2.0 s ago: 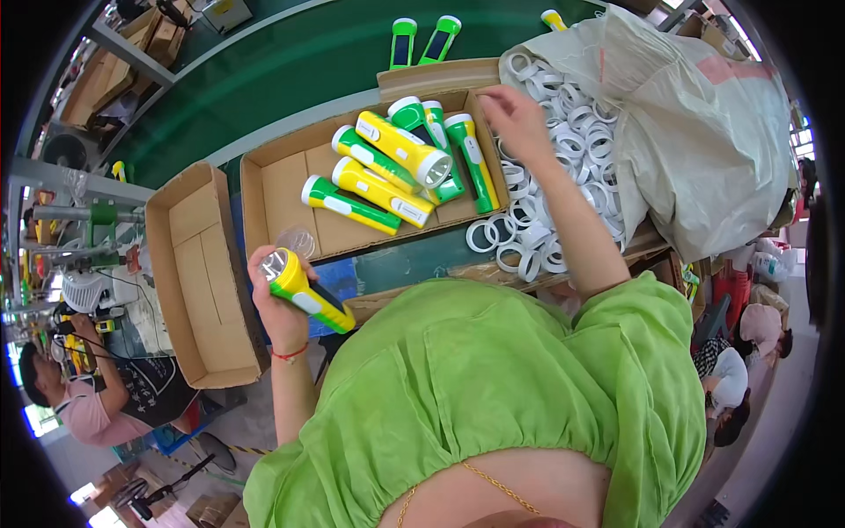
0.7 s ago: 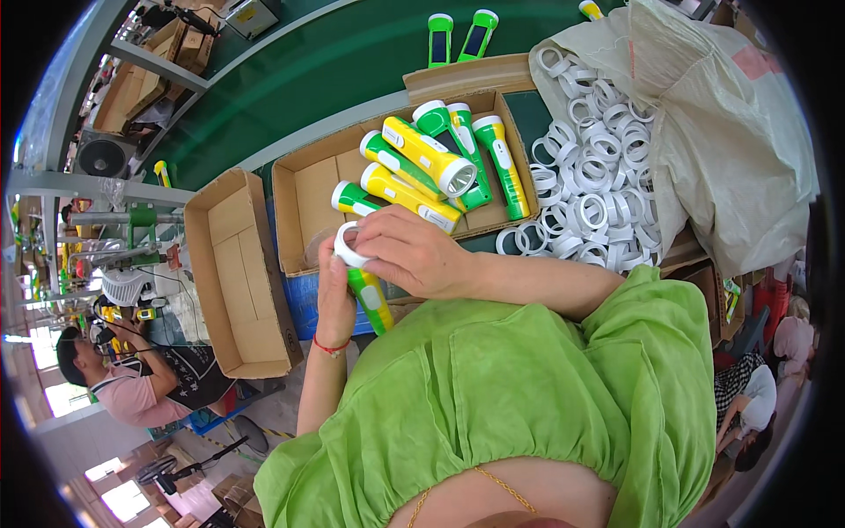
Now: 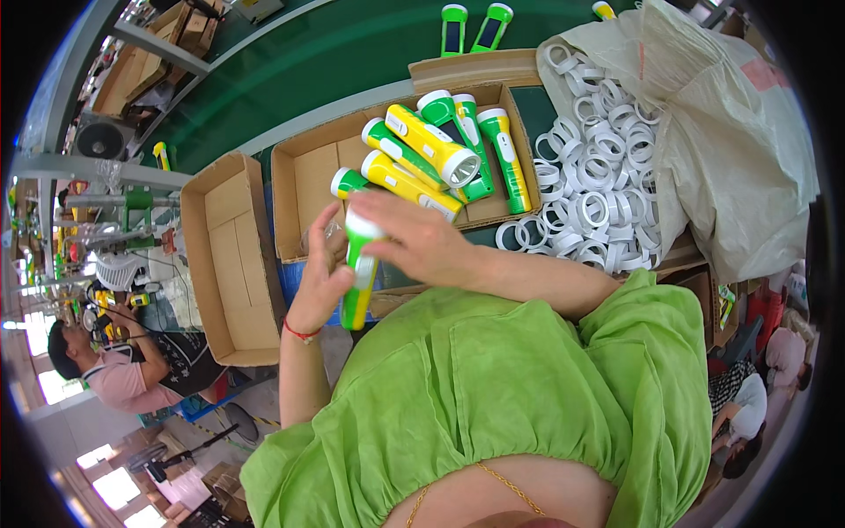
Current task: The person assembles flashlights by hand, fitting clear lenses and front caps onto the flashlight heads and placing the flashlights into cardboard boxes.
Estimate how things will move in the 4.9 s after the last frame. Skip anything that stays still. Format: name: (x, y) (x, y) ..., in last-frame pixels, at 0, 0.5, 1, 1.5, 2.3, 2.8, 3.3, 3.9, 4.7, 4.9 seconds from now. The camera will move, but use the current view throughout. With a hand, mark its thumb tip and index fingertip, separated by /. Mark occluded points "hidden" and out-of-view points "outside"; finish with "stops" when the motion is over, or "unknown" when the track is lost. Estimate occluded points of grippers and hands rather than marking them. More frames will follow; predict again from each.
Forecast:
green and yellow flashlight: (359, 271) (366, 236) (348, 302) (361, 249) (229, 279) (234, 294) stops
green and yellow flashlight: (433, 145) (433, 145) (433, 145) (433, 145) (433, 145) (386, 209) (393, 248) (399, 268) (373, 245) (380, 233)
white front cap ring: (366, 220) (375, 196) (359, 251) (348, 194) (197, 275) (213, 300) stops
left hand: (355, 253)/(358, 216) (380, 256)/(352, 223) (334, 319)/(406, 293) (399, 263)/(384, 227) (227, 273)/(229, 267) (379, 234)/(327, 179) (390, 238)/(409, 229) (393, 296)/(373, 257) (339, 286)/(319, 252) (346, 279)/(326, 247)
right hand: (372, 251)/(359, 205) (389, 209)/(373, 190) (396, 262)/(351, 239) (378, 193)/(345, 184) (447, 170)/(452, 118) (428, 226)/(405, 173) (394, 236)/(376, 160) (411, 282)/(397, 244) (405, 245)/(396, 206) (405, 237)/(397, 190)

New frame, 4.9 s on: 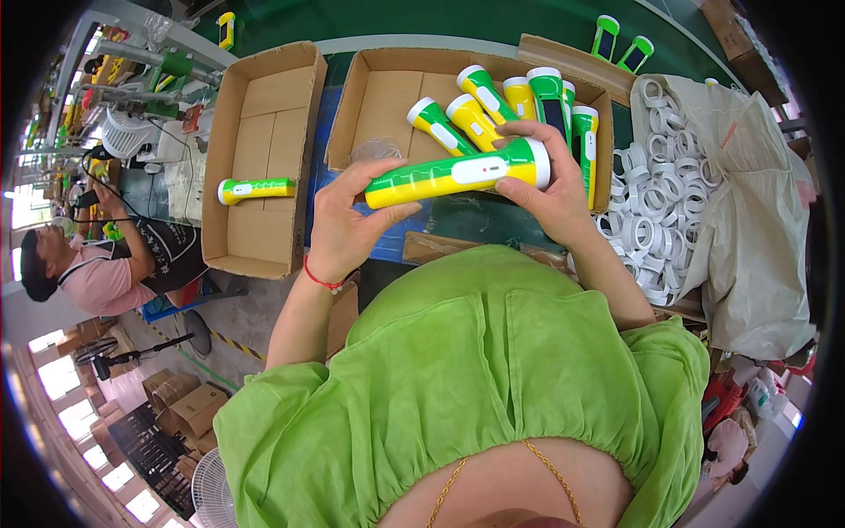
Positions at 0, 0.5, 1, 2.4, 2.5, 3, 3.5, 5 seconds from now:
green and yellow flashlight: (457, 174) (444, 106) (444, 106) (444, 106) (444, 106) (444, 106) (444, 106) hidden
cardboard box of flashlights: (466, 124) (466, 124) (466, 124) (466, 124) (468, 126) (461, 123) (460, 127) outside
stack of clear lenses: (376, 152) (376, 152) (382, 146) (369, 146) (355, 111) (278, 151) (296, 143) (297, 148)
left hand: (412, 207)/(402, 166) (446, 177)/(431, 145) (381, 174)/(392, 129) (367, 165)/(369, 142) (364, 136)/(359, 113) (294, 153)/(276, 140) (314, 142)/(296, 132) (315, 155)/(302, 144)
right hand: (498, 185)/(506, 137) (585, 160)/(588, 149) (563, 186)/(568, 172) (515, 215)/(516, 189) (505, 209)/(505, 194) (504, 201)/(506, 199) (508, 203)/(511, 202) (327, 146)/(327, 141)

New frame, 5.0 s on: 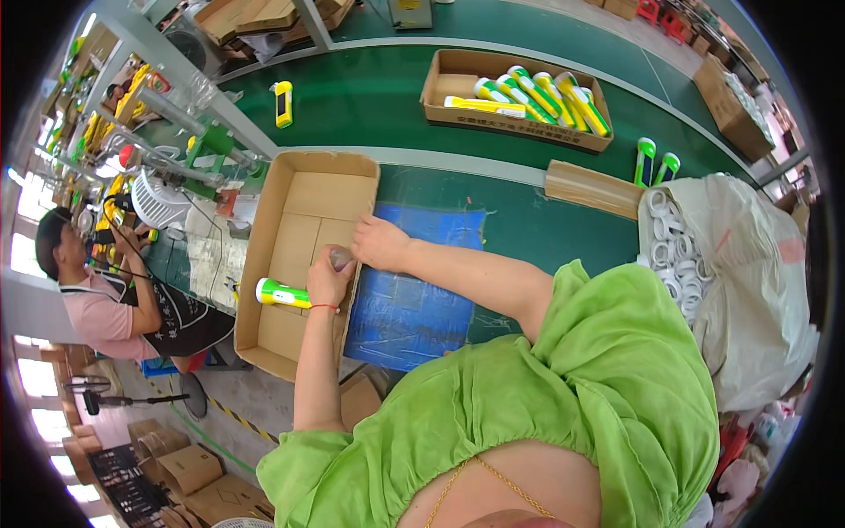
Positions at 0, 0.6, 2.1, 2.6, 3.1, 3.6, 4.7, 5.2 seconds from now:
green and yellow flashlight: (283, 104) (283, 104) (283, 104) (283, 104) (305, 100) (321, 152) (556, 373) (594, 370)
shallow cardboard box: (306, 261) (474, 261) (511, 260) stops
stack of clear lenses: (339, 257) (460, 273) (497, 287) (430, 274) stops
silver reflector cup: hidden hidden hidden hidden hidden (337, 121) (481, 316) (478, 321)
left hand: (355, 264)/(342, 251) (470, 282)/(462, 259) (357, 269)/(338, 241) (376, 248)/(364, 235) (318, 121)/(301, 115) (307, 184)/(295, 158) (512, 343)/(504, 299) (533, 336)/(537, 330)
right hand: (368, 259)/(368, 252) (492, 328)/(495, 315) (490, 283)/(488, 269) (463, 246)/(463, 226) (484, 249)/(482, 231) (473, 243)/(475, 227) (519, 303)/(504, 279) (552, 319)/(542, 283)

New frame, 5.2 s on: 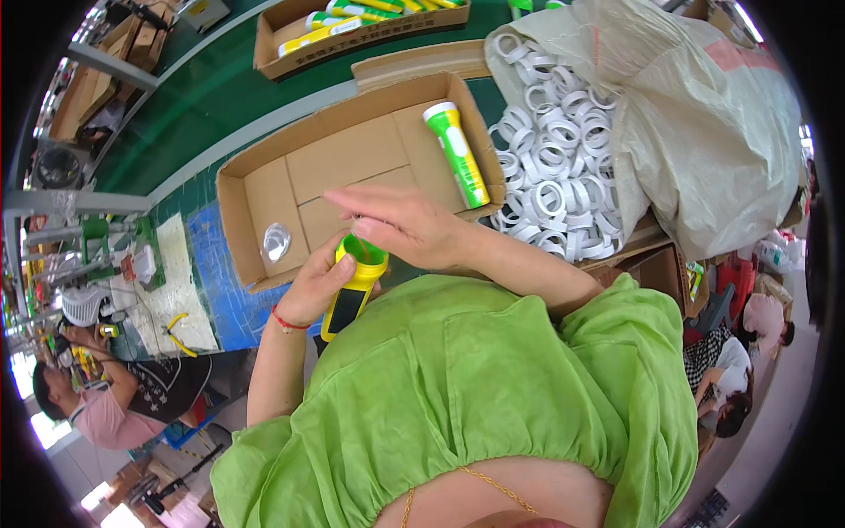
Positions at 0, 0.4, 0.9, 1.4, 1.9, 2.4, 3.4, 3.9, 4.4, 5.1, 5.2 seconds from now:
green and yellow flashlight: (351, 290) (291, 325) (196, 358) (214, 333) (217, 337) (254, 326) (306, 294) (272, 308) (290, 313) (250, 364) (229, 404)
silver reflector cup: (370, 254) (364, 261) (295, 284) (283, 258) (279, 247) (354, 254) (340, 206) (357, 218) hidden hidden hidden
clear round lens: hidden hidden hidden (308, 195) (310, 175) (322, 271) (317, 219) (322, 240) hidden hidden hidden
white front cap ring: hidden hidden hidden hidden hidden hidden (350, 175) (317, 251) (330, 244) (336, 278) (338, 306)
left hand: (355, 259)/(378, 247) (332, 270)/(333, 241) (257, 314)/(239, 288) (244, 287)/(246, 263) (224, 286)/(240, 259) (347, 294)/(321, 247) (299, 225)/(326, 204) (277, 251)/(320, 216) (295, 234)/(315, 208) (346, 308)/(369, 286) (318, 328)/(370, 314)
right hand: (360, 232)/(333, 199) (339, 306)/(301, 258) (284, 249)/(284, 233) (310, 205)/(311, 194) (312, 185)/(312, 169) (313, 281)/(304, 262) (354, 164)/(350, 158) (335, 281)/(320, 256) (334, 273)/(309, 227) (361, 268)/(324, 234) (368, 303)/(320, 282)

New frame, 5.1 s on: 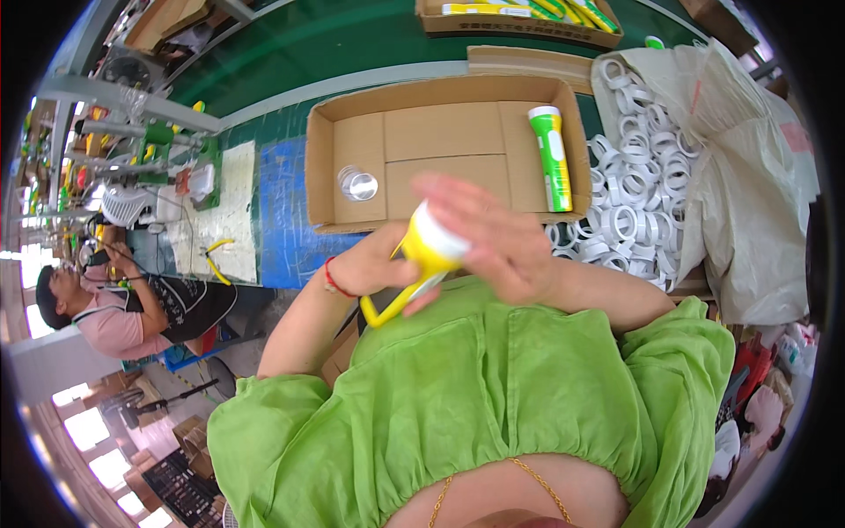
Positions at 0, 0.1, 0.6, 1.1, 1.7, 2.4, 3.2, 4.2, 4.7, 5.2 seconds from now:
green and yellow flashlight: (415, 267) (419, 281) (430, 212) (433, 195) (449, 242) (432, 257) (429, 273) (423, 201) (442, 205) (433, 197)
white front cap ring: (441, 231) (442, 257) (472, 152) (466, 136) (469, 168) (480, 238) (480, 253) (460, 179) (480, 181) (468, 172)
left hand: (434, 266)/(452, 253) (405, 276)/(451, 279) (465, 200)/(456, 202) (465, 171)/(446, 181) (416, 178)/(485, 230) (461, 278)/(446, 223) (460, 292)/(446, 239) (458, 219)/(435, 177) (476, 221)/(449, 183) (472, 211)/(446, 179)
right hand: (468, 229)/(442, 187) (470, 263)/(433, 228) (492, 167)/(459, 130) (484, 130)/(456, 119) (499, 179)/(453, 161) (469, 271)/(459, 217) (473, 287)/(458, 233) (485, 187)/(464, 145) (474, 180)/(471, 149) (475, 195)/(464, 132)

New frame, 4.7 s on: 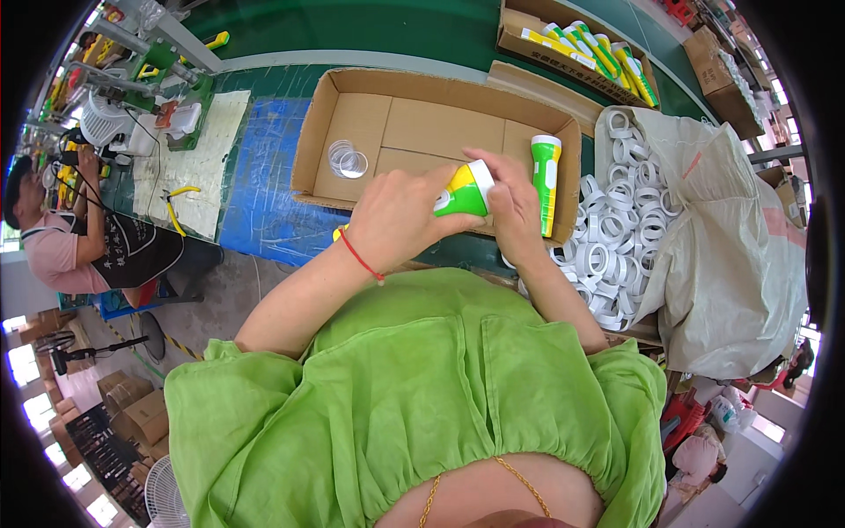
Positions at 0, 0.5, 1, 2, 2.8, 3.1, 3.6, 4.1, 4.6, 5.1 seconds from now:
green and yellow flashlight: (441, 198) (437, 188) (453, 230) (429, 192) (451, 186) (447, 212) (456, 194) (426, 182) (433, 161) (431, 167)
silver reflector cup: hidden hidden hidden hidden (430, 155) (427, 170) (453, 182) (398, 137) (402, 135) (407, 133)
clear round lens: hidden hidden hidden hidden (430, 155) (427, 170) (453, 182) (398, 137) (402, 135) (407, 133)
white front cap ring: (483, 185) (479, 173) (507, 185) (403, 119) (432, 157) (430, 172) (453, 182) (400, 137) (382, 129) (410, 135)
left hand: (473, 222)/(455, 178) (473, 211)/(453, 174) (506, 217)/(499, 209) (380, 119)/(429, 106) (467, 180)/(457, 129) (468, 226)/(470, 155) (495, 213)/(472, 152) (427, 151)/(437, 119) (364, 133)/(410, 90) (442, 152)/(439, 113)
right hand: (481, 182)/(480, 153) (483, 196)/(482, 135) (522, 198)/(496, 115) (455, 254)/(425, 220) (442, 223)/(450, 181) (446, 282)/(427, 248) (427, 219)/(428, 175) (428, 233)/(439, 198) (475, 206)/(488, 161) (436, 218)/(449, 193)

